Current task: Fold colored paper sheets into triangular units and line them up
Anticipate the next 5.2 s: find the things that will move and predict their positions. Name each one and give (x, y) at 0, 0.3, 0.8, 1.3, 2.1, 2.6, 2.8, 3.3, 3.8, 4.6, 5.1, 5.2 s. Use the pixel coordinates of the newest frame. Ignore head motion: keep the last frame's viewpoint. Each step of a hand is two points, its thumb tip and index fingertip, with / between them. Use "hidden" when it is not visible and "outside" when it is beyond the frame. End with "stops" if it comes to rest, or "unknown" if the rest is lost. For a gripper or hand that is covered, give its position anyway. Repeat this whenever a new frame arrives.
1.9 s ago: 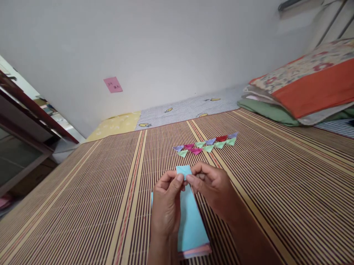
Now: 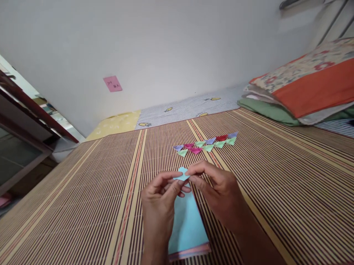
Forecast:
light blue folded paper unit: (183, 174) (181, 173) (181, 171) (182, 171) (185, 171) (181, 175) (179, 176) (175, 176) (181, 175) (180, 174) (185, 179) (186, 181)
left hand: (184, 177)/(183, 174) (185, 178)/(180, 177) (182, 175)/(180, 180) (183, 173)/(177, 174) (181, 175)/(187, 178) (180, 175)/(182, 183) (181, 174)/(183, 182) (180, 172)/(179, 181) (181, 176)/(184, 187) (173, 173)/(174, 175) (185, 177)/(183, 180) (187, 178)/(185, 181)
right hand: (192, 174)/(187, 178) (189, 175)/(186, 180) (188, 172)/(188, 176) (189, 172)/(190, 172) (189, 171)/(192, 168) (186, 175)/(188, 184) (185, 176)/(186, 188) (185, 176)/(185, 189) (188, 174)/(190, 188) (190, 174)/(185, 184) (190, 174)/(186, 176) (191, 173)/(190, 181)

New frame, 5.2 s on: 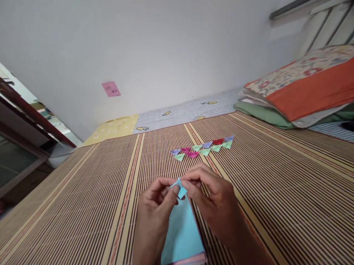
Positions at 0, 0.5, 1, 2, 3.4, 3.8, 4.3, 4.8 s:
left hand: (181, 185)/(179, 187) (182, 182)/(182, 188) (183, 185)/(187, 190) (187, 189)/(180, 188) (182, 186)/(181, 192) (177, 181)/(173, 184) (182, 185)/(181, 184) (182, 188)/(185, 189)
right hand: (185, 180)/(184, 189) (187, 178)/(185, 187) (188, 179)/(187, 187) (186, 185)/(182, 186) (192, 180)/(188, 190) (194, 181)/(190, 188) (194, 182)/(190, 188) (192, 178)/(186, 181)

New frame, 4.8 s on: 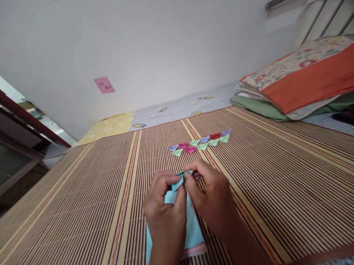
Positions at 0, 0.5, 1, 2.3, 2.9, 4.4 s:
light blue folded paper unit: (179, 181) (184, 183) (177, 183) (181, 187) (177, 180) (187, 177)
left hand: (180, 182)/(184, 183) (192, 185)/(190, 179) (170, 181)/(178, 177) (180, 184)/(184, 195) (178, 180)/(180, 181) (181, 182)/(189, 182)
right hand: (190, 172)/(184, 175) (189, 179)/(185, 180) (185, 187)/(185, 190) (189, 181)/(189, 190) (194, 175)/(193, 183) (194, 171)/(191, 177)

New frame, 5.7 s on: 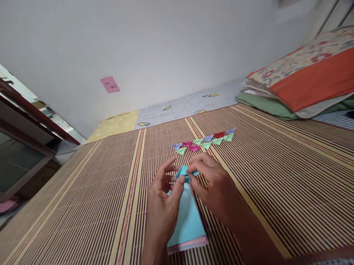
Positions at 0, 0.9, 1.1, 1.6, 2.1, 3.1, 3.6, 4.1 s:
light blue folded paper unit: (185, 173) (181, 175) (179, 176) (182, 175) (182, 179) (182, 178) (189, 179) (183, 182)
left hand: (183, 175)/(176, 160) (185, 171)/(183, 167) (182, 170)/(182, 167) (188, 175)/(185, 167) (189, 181)/(184, 166) (184, 177)/(178, 169) (194, 178)/(191, 169) (174, 163)/(189, 165)
right hand: (195, 173)/(189, 176) (191, 175)/(187, 180) (190, 182)/(185, 182) (193, 181)/(186, 179) (192, 184)/(182, 180) (185, 180)/(182, 179) (190, 173)/(190, 181) (181, 176)/(184, 184)

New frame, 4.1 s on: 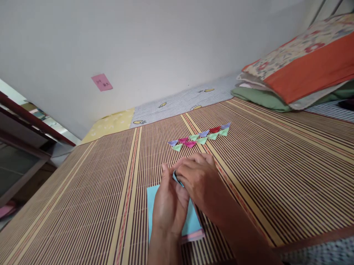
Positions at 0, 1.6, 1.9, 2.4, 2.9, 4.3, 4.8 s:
light blue folded paper unit: (178, 179) (182, 173) (228, 144) (233, 130) hidden (229, 130) (229, 130)
light blue paper sheet: (190, 219) (190, 219) (190, 219) (190, 219) (190, 219) (190, 219) (162, 208)
left hand: (168, 160)/(183, 162) (162, 161)/(175, 158) (155, 166)/(161, 158) (156, 170)/(159, 161) (157, 172)/(158, 163) (116, 177)/(116, 171) (116, 176)/(116, 171)
right hand: (175, 173)/(178, 181) (187, 167)/(186, 172) (231, 139)/(231, 142) (231, 127)/(231, 122) unknown

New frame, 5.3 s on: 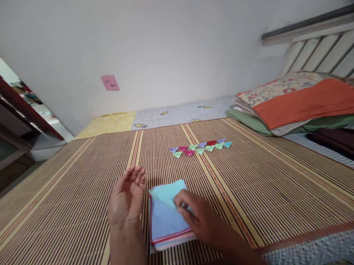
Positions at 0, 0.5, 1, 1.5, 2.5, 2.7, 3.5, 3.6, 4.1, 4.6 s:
light blue paper sheet: (170, 194) (170, 170) (174, 171) (176, 171) (166, 166) (170, 157) (175, 164) (176, 164) (185, 167) (194, 190)
left hand: (129, 168)/(133, 166) (160, 168)/(159, 165) (154, 168)/(154, 167) (168, 178)/(160, 173) (167, 167)/(169, 174) (169, 167)/(174, 169) (180, 172)/(180, 174) (179, 172)/(179, 175) (168, 165)/(173, 175) (184, 177)/(183, 184)
right hand: (180, 207)/(178, 212) (187, 161)/(187, 163) (185, 164)/(181, 160) (182, 169)/(178, 171) (186, 176)/(178, 172) (186, 166)/(185, 171) (181, 169)/(181, 164) (185, 166)/(185, 157) (191, 169)/(189, 159) (193, 175)/(192, 184)

